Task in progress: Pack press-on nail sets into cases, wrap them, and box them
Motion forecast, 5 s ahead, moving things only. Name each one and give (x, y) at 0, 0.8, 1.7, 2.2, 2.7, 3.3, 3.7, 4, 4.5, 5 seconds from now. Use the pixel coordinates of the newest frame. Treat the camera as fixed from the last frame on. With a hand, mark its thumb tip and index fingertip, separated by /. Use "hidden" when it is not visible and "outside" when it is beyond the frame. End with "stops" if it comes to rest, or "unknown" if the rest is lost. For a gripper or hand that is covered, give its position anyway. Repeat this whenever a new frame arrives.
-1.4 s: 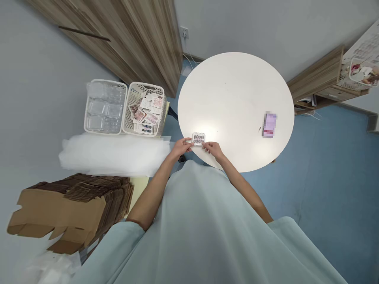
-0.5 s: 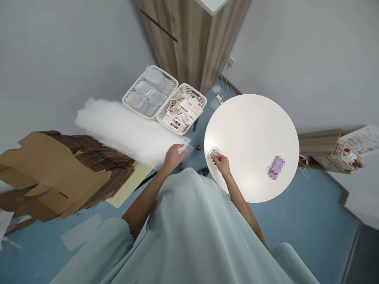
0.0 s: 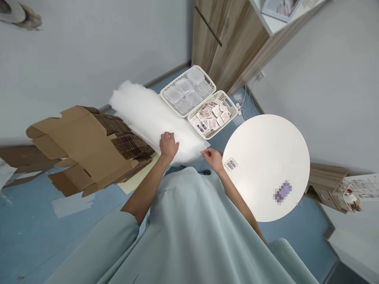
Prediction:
small clear case of press-on nails: (231, 165) (231, 165) (231, 165) (231, 165) (231, 165) (231, 165) (231, 165) (231, 165) (232, 165) (238, 173)
white foam wrapping sheet: (159, 123) (156, 123) (226, 149) (250, 165) (253, 167) (256, 166) (250, 168) stops
left hand: (178, 142)/(175, 134) (180, 151)/(183, 151) (234, 173)/(227, 158) (261, 172)/(268, 162) (263, 174)/(254, 158) (245, 181)/(242, 173) (250, 172)/(248, 165) (245, 177)/(243, 168) (230, 171)/(237, 165) (235, 177)/(242, 170)
right hand: (202, 151)/(203, 155) (189, 143)/(195, 137) (275, 184)/(269, 184) (281, 201)/(275, 200) (274, 189)/(268, 189) (275, 180)/(270, 183) (262, 197)/(258, 199) (263, 196)/(258, 197) (258, 195)/(256, 197) (254, 198)/(253, 198)

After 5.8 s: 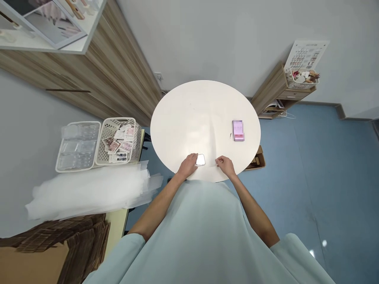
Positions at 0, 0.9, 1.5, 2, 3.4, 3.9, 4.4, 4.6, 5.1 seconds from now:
white foam wrapping sheet: (201, 142) (193, 130) (193, 130) (195, 132) (190, 130) (189, 129) (193, 138) (193, 138) (193, 135)
left hand: (195, 167)/(200, 155) (192, 160)/(192, 162) (191, 160)/(191, 161) (202, 172)/(203, 160) (191, 158)/(188, 155) (193, 158)/(197, 151) (199, 171)/(197, 160) (197, 168)/(195, 160) (193, 157)/(191, 161)
right hand: (216, 160)/(216, 162) (193, 166)/(194, 169) (201, 160)/(203, 162) (202, 161)/(207, 165) (202, 155)/(204, 154) (201, 156)/(195, 152) (203, 169)/(199, 161) (201, 167)/(200, 160) (201, 155)/(203, 157)

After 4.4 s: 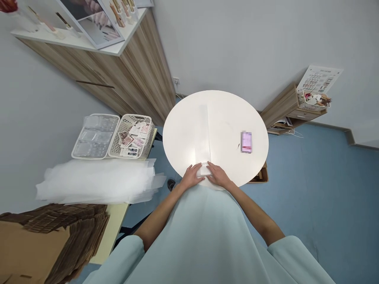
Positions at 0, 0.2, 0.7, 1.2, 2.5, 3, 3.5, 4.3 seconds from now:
white foam wrapping sheet: (203, 144) (203, 144) (203, 140) (204, 139) (203, 142) (203, 142) (203, 155) (203, 150)
left hand: (204, 177)/(203, 165) (202, 173)/(201, 165) (200, 162)/(198, 166) (201, 160)/(203, 153) (200, 159)/(198, 164) (200, 157)/(203, 150) (204, 179)/(204, 168) (201, 162)/(198, 165)
right hand: (208, 175)/(205, 167) (207, 173)/(206, 166) (208, 161)/(209, 163) (209, 159)/(205, 154) (209, 157)/(210, 160) (208, 156)/(203, 152) (208, 178)/(204, 169) (209, 159)/(209, 160)

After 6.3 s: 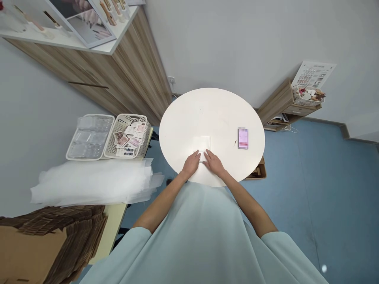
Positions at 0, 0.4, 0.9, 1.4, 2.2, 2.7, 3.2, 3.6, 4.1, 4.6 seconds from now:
white foam wrapping sheet: (201, 151) (202, 161) (202, 156) (200, 155) (179, 159) stops
brown cardboard mailer box: (30, 256) (30, 256) (30, 256) (30, 256) (30, 256) (30, 256) (30, 256) (27, 256) (29, 254) (21, 258)
left hand: (201, 158)/(201, 153) (201, 175)/(201, 165) (199, 158)/(195, 162) (195, 157)/(192, 156) (175, 169)/(174, 164) (159, 182)/(160, 177) (58, 252)/(60, 243) (48, 267)/(60, 258) (42, 263)/(59, 254) (14, 283)/(38, 261)
right hand: (204, 162)/(203, 153) (205, 174)/(204, 165) (207, 157)/(208, 156) (206, 157)/(203, 152) (182, 169)/(181, 160) (176, 174)/(174, 166) (112, 215)/(113, 205) (70, 249)/(69, 241) (66, 258)/(69, 250) (76, 250)/(81, 246)

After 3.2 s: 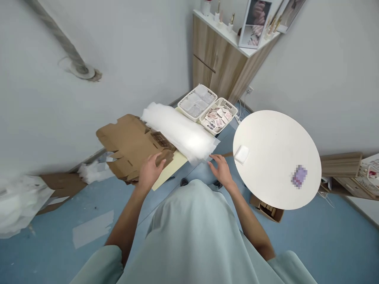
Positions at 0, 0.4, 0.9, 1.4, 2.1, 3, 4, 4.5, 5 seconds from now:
brown cardboard mailer box: (130, 148) (132, 147) (133, 147) (131, 147) (204, 125) (268, 164) (266, 165) (269, 164) (270, 165)
left hand: (165, 159)/(163, 154) (150, 164)/(151, 163) (148, 159)/(152, 160) (143, 160)/(151, 156) (198, 153)/(217, 144) (260, 176)/(266, 179) (252, 173)/(255, 167) (250, 171)/(257, 156) (255, 166)/(259, 165)
right hand: (209, 162)/(207, 156) (178, 164)/(176, 158) (160, 166)/(161, 163) (164, 166)/(165, 166) (237, 137)/(241, 132) (280, 183)/(280, 184) (270, 170)/(275, 165) (263, 181)/(276, 167) (263, 180)/(275, 167)

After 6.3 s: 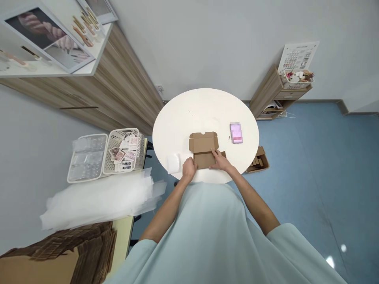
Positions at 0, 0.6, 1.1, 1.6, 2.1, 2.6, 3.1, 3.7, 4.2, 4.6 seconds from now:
white foam wrapping sheet: (174, 163) (174, 163) (174, 163) (174, 163) (174, 163) (174, 162) (185, 158) (204, 156) (205, 157) (206, 159)
left hand: (194, 164)/(194, 163) (193, 164)/(195, 163) (194, 164)/(195, 163) (194, 164)/(195, 163) (194, 162)/(193, 162) (177, 163)/(169, 166) (183, 158)/(177, 160) (202, 157)/(197, 158) (202, 163)/(201, 159) (203, 164)/(205, 161)
right hand: (209, 169)/(210, 148) (225, 160)/(225, 160) (214, 160)/(216, 162) (219, 158)/(218, 160) (217, 158)/(219, 160) (221, 159)/(222, 164) (213, 154)/(213, 157) (210, 156)/(209, 152) (211, 160)/(209, 156) (212, 163)/(210, 161)

